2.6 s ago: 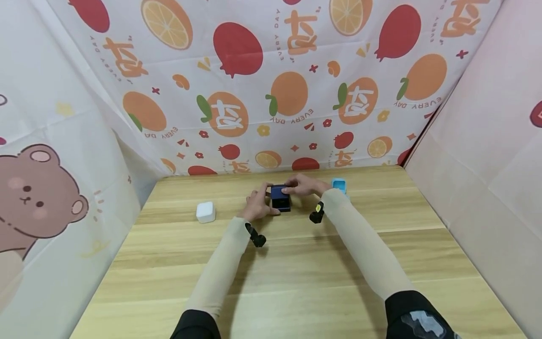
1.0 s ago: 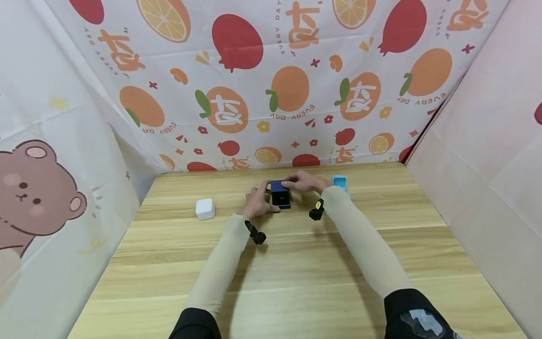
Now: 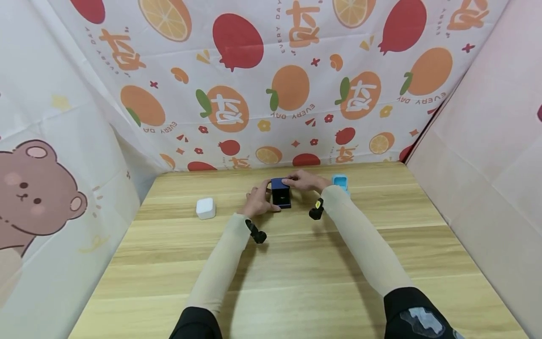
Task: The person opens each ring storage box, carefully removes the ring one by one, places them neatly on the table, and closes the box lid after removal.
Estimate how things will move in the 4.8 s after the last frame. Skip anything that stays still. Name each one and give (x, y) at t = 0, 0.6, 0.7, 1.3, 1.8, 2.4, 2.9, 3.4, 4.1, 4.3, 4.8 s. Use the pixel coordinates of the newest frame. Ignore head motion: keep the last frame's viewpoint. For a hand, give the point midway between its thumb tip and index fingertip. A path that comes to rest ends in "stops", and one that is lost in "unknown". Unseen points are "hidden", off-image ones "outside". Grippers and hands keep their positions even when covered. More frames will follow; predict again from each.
right hand: (269, 182) (269, 178) (269, 178) (268, 178) (269, 178) (269, 177) (268, 176) (270, 172) (268, 166) (267, 167) (266, 171)

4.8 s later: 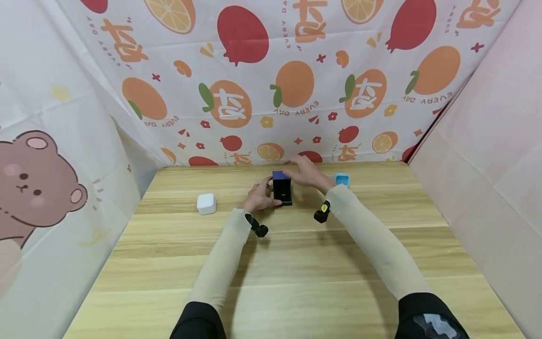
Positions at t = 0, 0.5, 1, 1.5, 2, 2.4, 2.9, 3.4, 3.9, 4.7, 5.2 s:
right hand: (268, 168) (268, 171) (268, 174) (269, 177) (270, 181) (271, 184) (274, 188) (274, 191) stops

